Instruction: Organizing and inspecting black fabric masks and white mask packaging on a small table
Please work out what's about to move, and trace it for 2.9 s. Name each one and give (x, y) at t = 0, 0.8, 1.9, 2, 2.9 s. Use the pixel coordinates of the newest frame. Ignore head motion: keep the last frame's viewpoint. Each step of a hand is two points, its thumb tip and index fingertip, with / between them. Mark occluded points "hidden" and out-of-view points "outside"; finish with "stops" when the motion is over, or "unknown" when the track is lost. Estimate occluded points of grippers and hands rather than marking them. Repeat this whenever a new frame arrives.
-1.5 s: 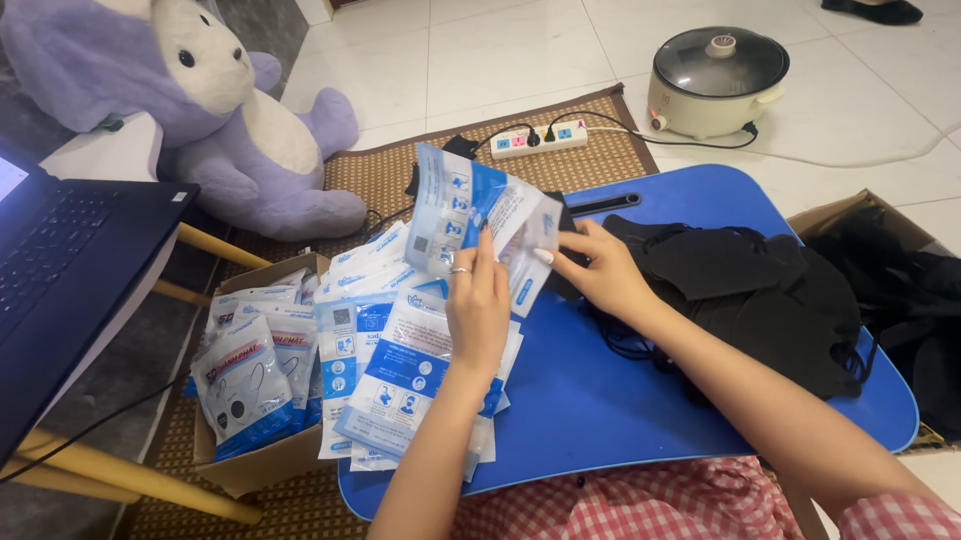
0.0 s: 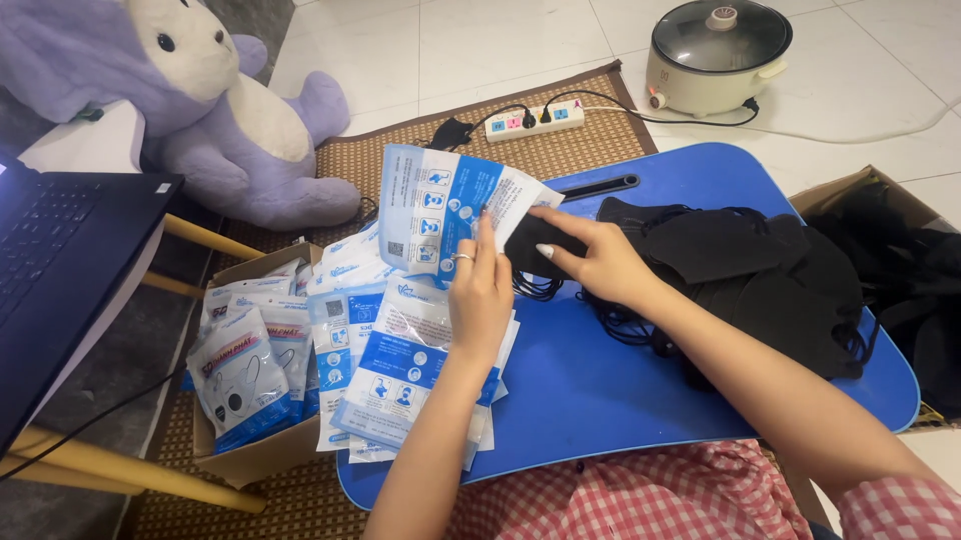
white and blue mask pouch: (458, 214) (528, 199) (540, 210) (536, 212) (514, 196)
black fabric mask: (538, 246) hidden (545, 201) hidden hidden
left hand: (496, 252)/(489, 219) (492, 265)/(517, 203) (473, 244)/(477, 198) (464, 240)/(460, 200) (514, 241)/(504, 225)
right hand: (545, 249)/(533, 205) (566, 216)/(557, 191) (591, 203)/(619, 137) (585, 203)/(628, 131) (580, 195)/(567, 212)

